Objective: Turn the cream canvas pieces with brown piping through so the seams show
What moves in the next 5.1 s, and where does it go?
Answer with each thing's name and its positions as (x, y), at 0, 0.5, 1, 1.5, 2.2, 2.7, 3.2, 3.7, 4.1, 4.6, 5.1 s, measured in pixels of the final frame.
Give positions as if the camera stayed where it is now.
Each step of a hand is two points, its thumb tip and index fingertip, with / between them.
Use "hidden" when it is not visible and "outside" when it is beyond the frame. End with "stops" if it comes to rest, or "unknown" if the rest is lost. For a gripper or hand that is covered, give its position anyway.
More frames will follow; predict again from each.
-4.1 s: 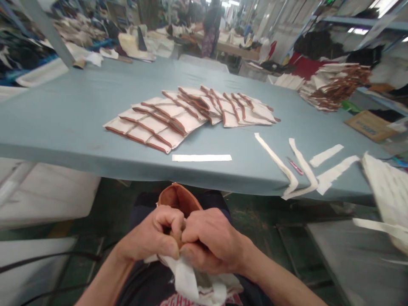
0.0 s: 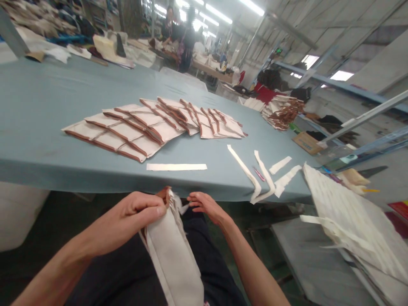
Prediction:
cream canvas piece with brown piping: (171, 251) (155, 229) (152, 231) (145, 218) (138, 211) (157, 199) (165, 199) (165, 201) (161, 207) (155, 218) (141, 228)
white fabric strip: (177, 167) (177, 167) (177, 167) (177, 167) (180, 165) (179, 160) (184, 158) (182, 162) (173, 163) stops
left hand: (169, 209)/(147, 226) (153, 197)/(148, 227) (147, 217)/(148, 224) (130, 208)/(132, 219) (137, 190)/(135, 200) (162, 165)/(163, 173) (168, 168)/(165, 176) (165, 171)/(164, 179) (158, 172)/(156, 178) (155, 179)/(153, 170) (153, 183)/(155, 171)
right hand: (193, 188)/(190, 194) (172, 229)/(168, 227) (161, 238)/(162, 235) (151, 176)/(156, 176) (155, 167)/(154, 170) (163, 168)/(165, 172) (167, 169)/(170, 172) (170, 169)/(170, 172) (174, 166)/(173, 168) (170, 168)/(171, 171) (181, 158)/(181, 163)

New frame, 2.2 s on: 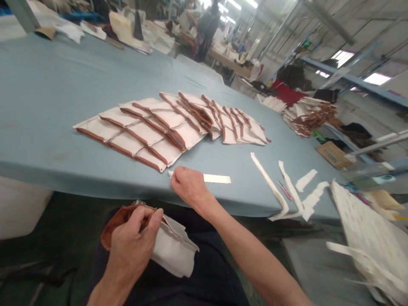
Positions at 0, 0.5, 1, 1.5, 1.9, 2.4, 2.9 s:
cream canvas piece with brown piping: (161, 241) (181, 223) (190, 225) (190, 225) (185, 233) (176, 244) (159, 252)
white fabric strip: (204, 178) (206, 174) (212, 173) (209, 175) (198, 177) (195, 179) (195, 175)
left hand: (159, 212)/(156, 222) (188, 180)/(186, 187) (194, 184)/(188, 191) (190, 187)/(187, 194) (181, 187)/(178, 192) (177, 194)/(173, 180) (173, 196)/(173, 180)
right hand: (176, 177)/(174, 180) (188, 183)/(188, 186) (191, 184)/(194, 187) (193, 182)/(193, 185) (197, 178)/(196, 180) (193, 181)/(195, 184) (204, 168)/(203, 173)

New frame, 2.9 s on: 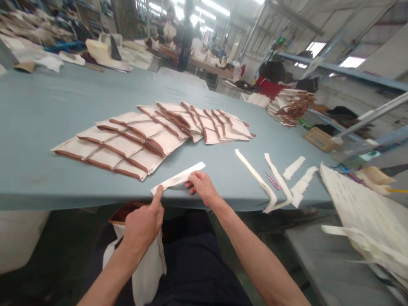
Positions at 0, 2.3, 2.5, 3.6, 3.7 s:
cream canvas piece with brown piping: (145, 259) hidden (143, 302) (138, 291) (137, 290)
white fabric strip: (177, 179) (179, 227) (191, 192) (156, 224) (150, 229)
right hand: (186, 171)/(187, 176) (194, 184)/(196, 185) (240, 141)/(229, 150) (188, 216)/(177, 198) (151, 215)/(151, 197)

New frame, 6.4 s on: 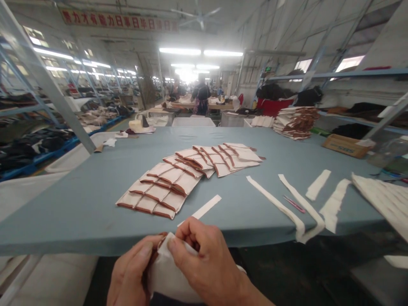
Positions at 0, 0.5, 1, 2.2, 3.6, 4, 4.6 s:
cream canvas piece with brown piping: (167, 274) (170, 269) (173, 274) (185, 294) (188, 285) (193, 297) (188, 300)
white fabric strip: (168, 247) (171, 243) (177, 240) (183, 294) (177, 292) (176, 302) outside
left hand: (154, 248)/(167, 246) (160, 241)/(170, 242) (168, 246)/(171, 242) (172, 257)/(172, 268) unknown
right hand: (172, 242)/(180, 250) (174, 241)/(182, 245) (172, 239)/(185, 245) (187, 238)/(192, 238) (183, 282)/(183, 277) (184, 272)/(183, 279) (174, 262)/(174, 262)

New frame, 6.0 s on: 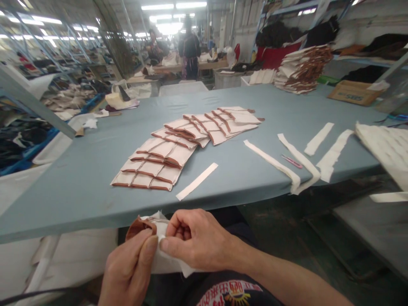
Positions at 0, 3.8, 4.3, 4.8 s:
stack of cream canvas pieces with brown piping: (145, 174) (143, 181) (107, 161) (83, 202)
left hand: (152, 239)/(159, 247) (149, 176)/(151, 177) (104, 155)/(99, 155) (84, 183)/(91, 182)

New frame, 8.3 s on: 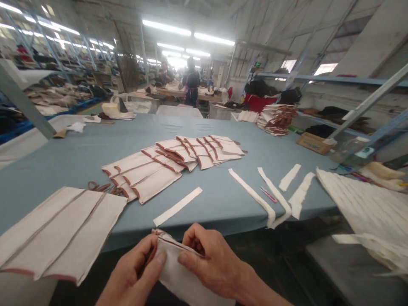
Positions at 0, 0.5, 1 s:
cream canvas piece with brown piping: (182, 274) (161, 250) (176, 292)
right hand: (177, 257)/(186, 253) (151, 265)/(171, 253) (149, 257)/(166, 254)

